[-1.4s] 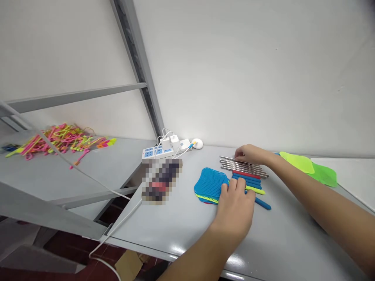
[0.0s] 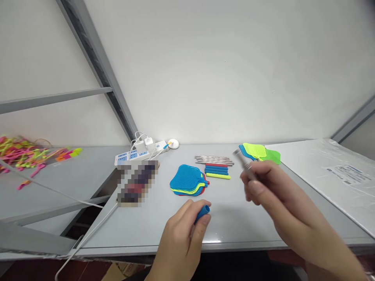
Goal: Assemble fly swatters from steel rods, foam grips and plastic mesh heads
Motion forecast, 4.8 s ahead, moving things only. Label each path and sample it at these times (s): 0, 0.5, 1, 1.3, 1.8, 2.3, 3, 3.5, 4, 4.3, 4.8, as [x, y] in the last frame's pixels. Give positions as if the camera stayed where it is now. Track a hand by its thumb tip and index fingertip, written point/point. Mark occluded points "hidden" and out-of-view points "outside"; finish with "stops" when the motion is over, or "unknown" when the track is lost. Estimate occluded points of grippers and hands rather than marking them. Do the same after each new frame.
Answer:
blue foam grip: [202, 212] [221, 228] [208, 230] [216, 240] [194, 242] hidden hidden hidden [178, 222] [212, 230] [218, 230]
telescopic steel rod: [246, 165] [271, 197] [241, 204] [251, 224] [219, 218] [176, 199] [149, 187] [152, 186] [199, 202] [242, 217] [246, 218]
blue mesh swatter head: [187, 178] [187, 178] [187, 178] [187, 178] [187, 178] [187, 178] [181, 181] [183, 181] [264, 190] [260, 188] [279, 199]
left hand: [205, 214]/[212, 208] [226, 233]/[233, 221] [219, 228]/[222, 217] [207, 220]/[214, 211] [157, 207]/[186, 220] [193, 207]/[198, 209] [154, 200]/[159, 203] [155, 201]/[159, 203] [189, 215]/[193, 213] [224, 225]/[223, 222] [230, 226]/[228, 222]
right hand: [248, 186]/[242, 184] [283, 178]/[265, 189] [242, 199]/[229, 198] [280, 185]/[273, 205] [250, 189]/[235, 209] [202, 170]/[192, 182] [174, 195]/[180, 166] [183, 181]/[180, 177] [279, 192]/[275, 196] [281, 194]/[271, 192] [299, 210]/[295, 207]

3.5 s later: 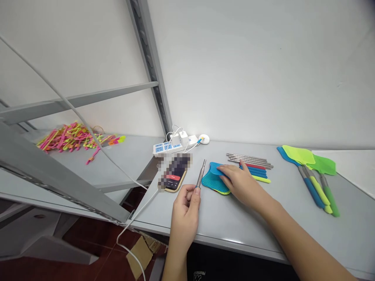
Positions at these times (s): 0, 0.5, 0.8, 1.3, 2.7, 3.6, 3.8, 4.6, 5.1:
blue foam grip: hidden [220, 213] [257, 230] [263, 231] [266, 245] outside outside [256, 257] [190, 221]
telescopic steel rod: [200, 175] [243, 199] [289, 224] [291, 225] [305, 242] outside outside [323, 279] [307, 253]
blue mesh swatter head: [218, 175] [321, 199] [316, 196] [344, 214] [372, 219] outside outside outside hidden
left hand: [199, 189]/[200, 192] [233, 209]/[233, 208] [274, 228]/[267, 224] [281, 230]/[273, 225] [289, 250]/[284, 243] outside outside outside [250, 235]/[250, 227]
right hand: [221, 174]/[216, 170] [351, 205]/[342, 209] [355, 208]/[335, 204] outside/[373, 228] [355, 228]/[350, 248] outside outside [357, 275]/outside outside

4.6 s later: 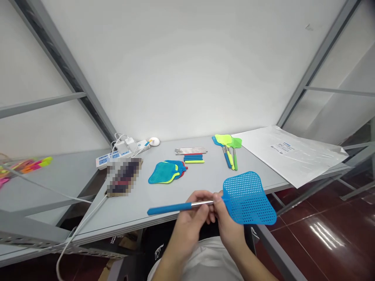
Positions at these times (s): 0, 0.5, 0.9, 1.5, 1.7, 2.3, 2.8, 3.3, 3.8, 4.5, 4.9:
blue foam grip: [169, 208] [115, 202] [132, 207] [75, 209] [84, 207] [117, 205] [97, 223] [83, 221] [90, 200] [88, 203] [89, 217]
telescopic steel rod: [203, 203] [195, 193] [205, 193] [195, 186] [202, 183] [228, 193] [221, 190] [215, 189] [204, 186] [207, 186] [214, 190]
blue mesh swatter head: [248, 198] [270, 188] [271, 182] [284, 170] [283, 163] [287, 162] [291, 161] [301, 158] [316, 162] [308, 163] [298, 164]
left hand: [206, 205]/[211, 199] [157, 194]/[164, 192] [168, 197]/[177, 196] [119, 198]/[132, 197] [121, 198]/[134, 195] [150, 202]/[162, 199] [168, 198]/[182, 197] [154, 199]/[169, 198] [143, 191]/[154, 191] [111, 199]/[132, 195] [103, 203]/[116, 207]
right hand: [216, 194]/[217, 210] [240, 179]/[247, 195] [230, 180]/[230, 197] [238, 171]/[242, 188] [249, 166]/[251, 181] [208, 187]/[211, 207] [203, 188]/[209, 206] [226, 180]/[231, 197] [232, 176]/[231, 192] [263, 171]/[260, 182] [279, 168]/[266, 159]

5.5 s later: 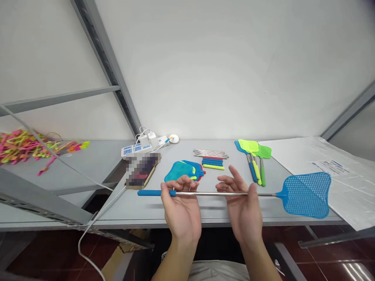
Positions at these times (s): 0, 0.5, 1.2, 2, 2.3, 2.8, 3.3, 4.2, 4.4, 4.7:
blue foam grip: [155, 193] [157, 191] [208, 190] [273, 158] [265, 160] hidden hidden hidden hidden hidden
telescopic steel rod: [224, 194] [222, 194] [237, 182] [272, 151] [263, 156] [256, 154] hidden hidden hidden hidden
blue mesh swatter head: [306, 195] [307, 199] [269, 170] [268, 135] [260, 143] [254, 142] [253, 145] stops
yellow foam grip: [214, 167] [214, 167] [214, 167] [214, 167] [214, 167] [212, 167] [218, 173] [220, 176] stops
left hand: [165, 184]/[179, 190] [151, 177]/[151, 193] [210, 185]/[214, 188] [223, 169]/[228, 169] [206, 165]/[209, 164] [204, 166]/[209, 163] [210, 173]/[212, 173] [225, 182]/[226, 175] [224, 181]/[227, 176] [221, 176]/[219, 171]
right hand: [252, 182]/[230, 169] [285, 183]/[266, 164] [242, 172]/[225, 169] [269, 160]/[275, 156] [264, 161]/[265, 161] [252, 154]/[253, 154] [207, 149]/[208, 148] [199, 149]/[201, 152] [200, 148]/[202, 151] [202, 149]/[201, 146]

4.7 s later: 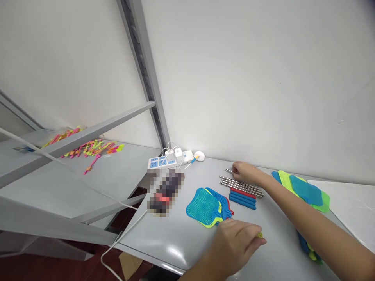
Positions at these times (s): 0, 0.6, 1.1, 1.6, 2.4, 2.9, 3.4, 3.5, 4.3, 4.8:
yellow foam grip: [260, 234] [253, 229] [255, 232] [249, 236] [219, 232] [168, 235] [177, 235] [178, 234] [234, 223] [232, 224]
telescopic steel rod: [236, 173] [300, 215] [282, 222] [310, 233] [240, 211] [170, 213] [183, 210] [184, 209] [253, 215] [253, 219]
blue mesh swatter head: [203, 206] [203, 206] [203, 206] [203, 206] [203, 206] [199, 207] [200, 204] [204, 201] [284, 212] [298, 215]
left hand: [263, 241]/[262, 234] [260, 234]/[260, 229] [260, 236]/[263, 236] [225, 203]/[247, 214] [216, 214]/[222, 225] [172, 232]/[177, 231] [181, 231]/[183, 231] [184, 229]/[186, 229] [234, 225]/[241, 215] [233, 227]/[241, 218]
right hand: [231, 175]/[231, 169] [300, 202]/[308, 203] [274, 215]/[273, 220] [301, 214]/[305, 221] [228, 205]/[228, 213] [195, 225]/[199, 201] [202, 214]/[196, 206] [211, 210]/[203, 205] [294, 216]/[285, 220] [308, 225]/[293, 234]

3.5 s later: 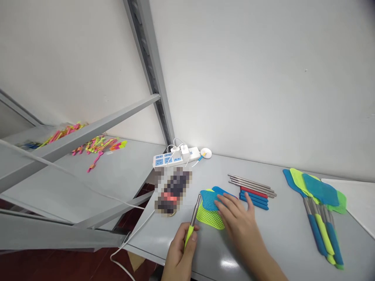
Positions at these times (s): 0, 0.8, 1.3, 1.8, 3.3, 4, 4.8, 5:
yellow foam grip: [189, 235] [249, 222] [249, 225] [250, 231] [247, 245] [236, 235] [208, 221] [191, 210]
telescopic steel rod: [196, 210] [266, 217] [265, 221] [269, 228] [283, 250] [276, 248] [283, 243] [281, 234]
blue mesh swatter head: [214, 201] [302, 213] [320, 218] [319, 222] [345, 259] [350, 274] outside outside
left hand: [196, 231]/[198, 230] [247, 226]/[255, 216] [246, 229]/[255, 219] [247, 233]/[256, 224] [260, 251]/[254, 219] [268, 238]/[273, 240] [254, 228]/[263, 238] [234, 214]/[241, 222]
right hand: [223, 210]/[214, 205] [313, 219]/[303, 222] [332, 230]/[314, 237] [328, 232]/[312, 241] [299, 243]/[293, 264] [292, 240]/[294, 263] [269, 226]/[274, 253] [308, 228]/[315, 257]

